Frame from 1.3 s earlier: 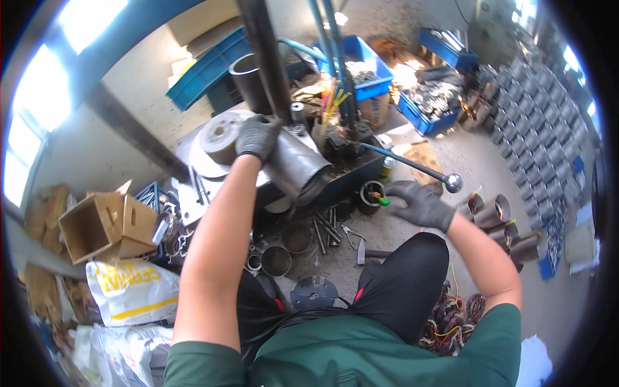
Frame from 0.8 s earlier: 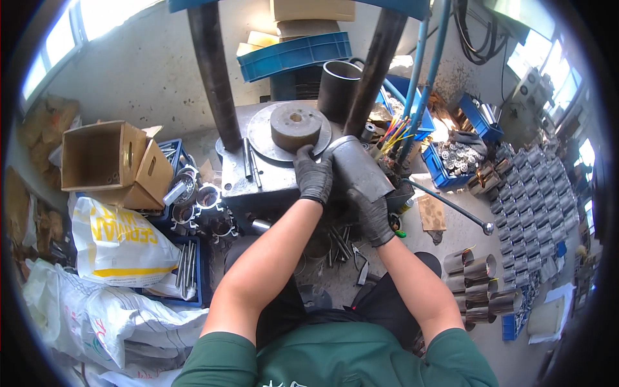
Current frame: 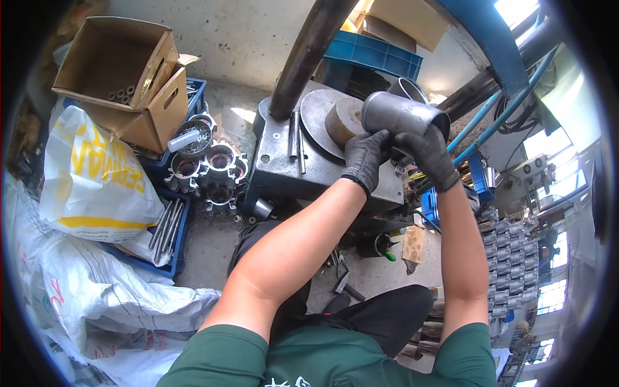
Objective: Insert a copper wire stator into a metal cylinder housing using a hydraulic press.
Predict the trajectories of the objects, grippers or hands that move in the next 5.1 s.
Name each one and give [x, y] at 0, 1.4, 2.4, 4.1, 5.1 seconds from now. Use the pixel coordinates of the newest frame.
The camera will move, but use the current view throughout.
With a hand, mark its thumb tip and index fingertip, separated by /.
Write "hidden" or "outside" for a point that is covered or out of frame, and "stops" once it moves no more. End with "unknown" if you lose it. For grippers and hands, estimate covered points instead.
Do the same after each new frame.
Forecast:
dark metal cylinder housing: [404, 117] [379, 101] stops
copper wire stator with colored leads: hidden hidden [376, 341] [387, 210] [394, 214]
left hand: [385, 131]/[387, 132] [356, 197]/[362, 188] [321, 213]/[321, 210] [378, 230]/[373, 198] [388, 244]/[394, 214]
right hand: [402, 138]/[401, 125] [409, 250]/[408, 247] [363, 343]/[365, 339] [397, 225]/[415, 197] [404, 231]/[400, 200]

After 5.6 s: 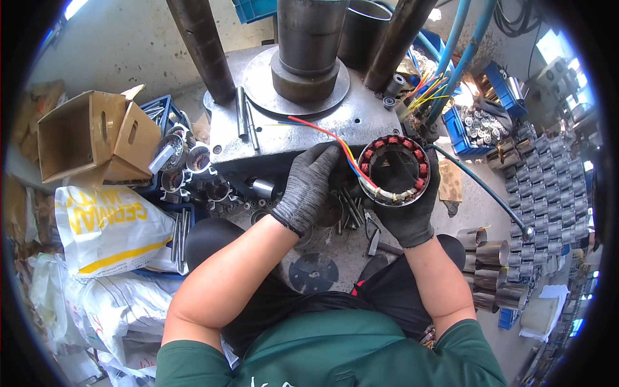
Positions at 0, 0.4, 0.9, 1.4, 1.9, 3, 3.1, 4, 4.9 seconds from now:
copper wire stator with colored leads: [394, 170] [383, 187] [371, 175] [380, 188] [387, 180] [346, 4] outside outside outside
left hand: [335, 148]/[343, 149] [364, 180]/[369, 165] [356, 172]/[360, 168] [363, 185]/[359, 185] [380, 226]/[377, 183] [339, 55]/[342, 19] [321, 3]/outside [305, 5]/outside [301, 8]/outside
right hand: [437, 159]/[394, 140] [418, 162]/[373, 154] [395, 158]/[372, 154] [360, 190]/[358, 173] [369, 199]/[374, 186] [365, 191]/[365, 170] [360, 193]/[358, 174] [342, 215]/[336, 195] [335, 227]/[328, 209]

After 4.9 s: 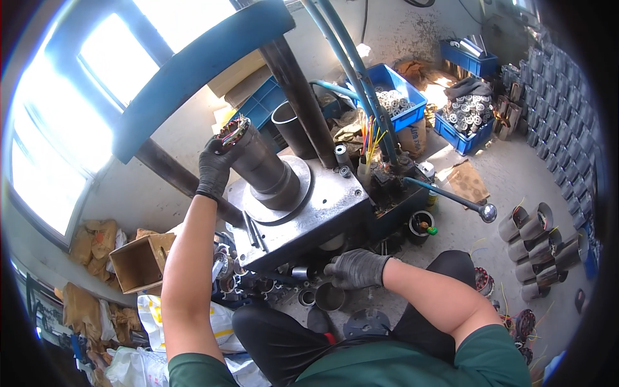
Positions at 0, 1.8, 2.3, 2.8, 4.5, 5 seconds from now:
right hand: [336, 285]/[330, 273] [338, 275]/[337, 267] [343, 275]/[342, 268] [348, 279]/[347, 273] [362, 273]/[357, 272] [362, 270]/[358, 270]

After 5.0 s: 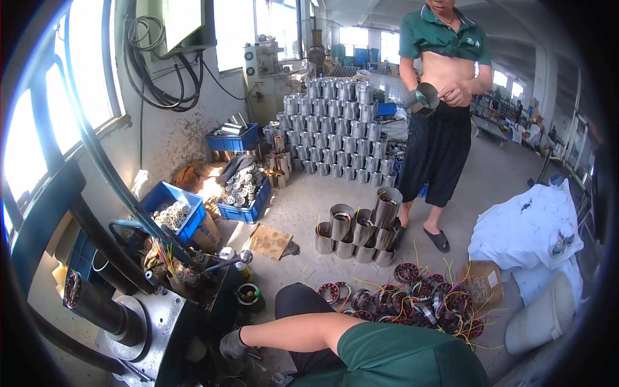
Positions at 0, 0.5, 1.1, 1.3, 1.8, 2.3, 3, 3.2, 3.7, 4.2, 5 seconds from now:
shiny steel sleeve: [423, 100] [423, 100] [423, 100] [423, 100] [423, 100] [423, 100] [433, 142] [416, 154] [191, 343] hidden hidden
right hand: [235, 355]/[233, 357] [232, 364]/[219, 364] [237, 364]/[236, 360] [239, 364]/[239, 361] [229, 357]/[229, 351] [352, 216]/[347, 215] [429, 154]/[430, 149] [412, 171]/[413, 167] [303, 290]/[278, 301] [231, 348]/[223, 348] [236, 337]/[227, 335]

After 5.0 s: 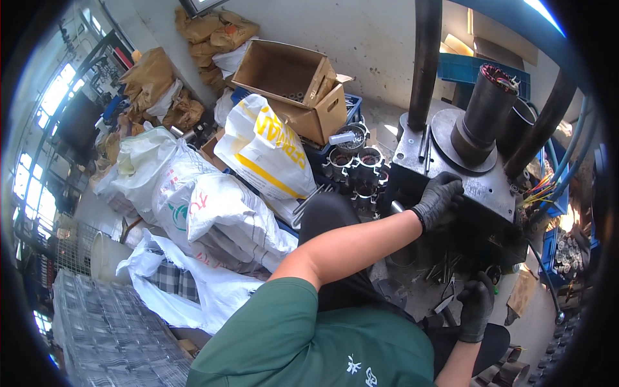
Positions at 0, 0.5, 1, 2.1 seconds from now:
shiny steel sleeve: hidden [398, 252] [391, 247] [433, 49]
press lever with ball knob: [546, 278] [546, 278] [546, 278] [563, 237]
left hand: [460, 184]/[460, 182] [381, 254]/[390, 246] [377, 259]/[379, 246] [386, 40]/[404, 49]
right hand: [482, 284]/[480, 270] [475, 279]/[474, 270] [494, 284]/[503, 272] [591, 208]/[592, 205]

